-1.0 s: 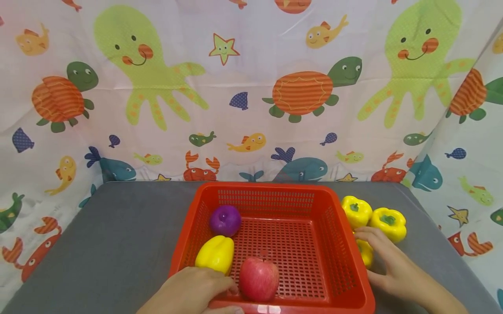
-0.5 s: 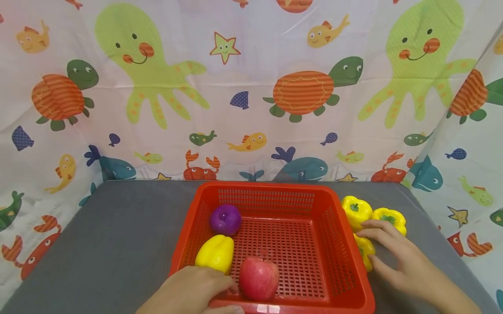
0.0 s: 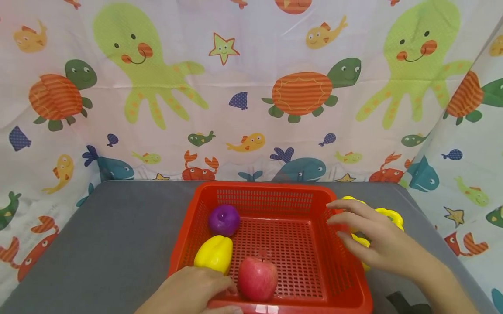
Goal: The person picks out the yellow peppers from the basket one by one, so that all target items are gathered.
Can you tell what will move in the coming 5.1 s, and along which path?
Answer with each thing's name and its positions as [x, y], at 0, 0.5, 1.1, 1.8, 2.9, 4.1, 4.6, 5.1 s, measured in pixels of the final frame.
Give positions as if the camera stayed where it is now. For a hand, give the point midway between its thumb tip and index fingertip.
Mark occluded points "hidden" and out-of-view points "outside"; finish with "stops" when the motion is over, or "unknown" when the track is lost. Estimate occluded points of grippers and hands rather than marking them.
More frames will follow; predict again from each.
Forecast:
yellow bell pepper: [214, 256] [214, 256] [214, 256] [212, 257] [221, 257] [242, 263] [249, 264] [260, 264]
right hand: [333, 231] [281, 226] [232, 246] [216, 256] [222, 260] [241, 264] [247, 264] [254, 264]

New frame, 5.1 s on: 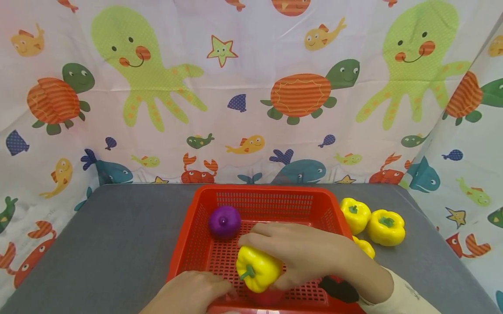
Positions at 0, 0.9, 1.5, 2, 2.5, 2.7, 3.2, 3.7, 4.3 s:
yellow bell pepper: [259, 268] [281, 267] [304, 263] [337, 252] [380, 248] [389, 248] [405, 252] [401, 257] [396, 256]
right hand: [254, 268] [280, 266] [300, 262] [329, 250] [375, 249] [383, 248] [398, 249] [395, 257] [392, 254]

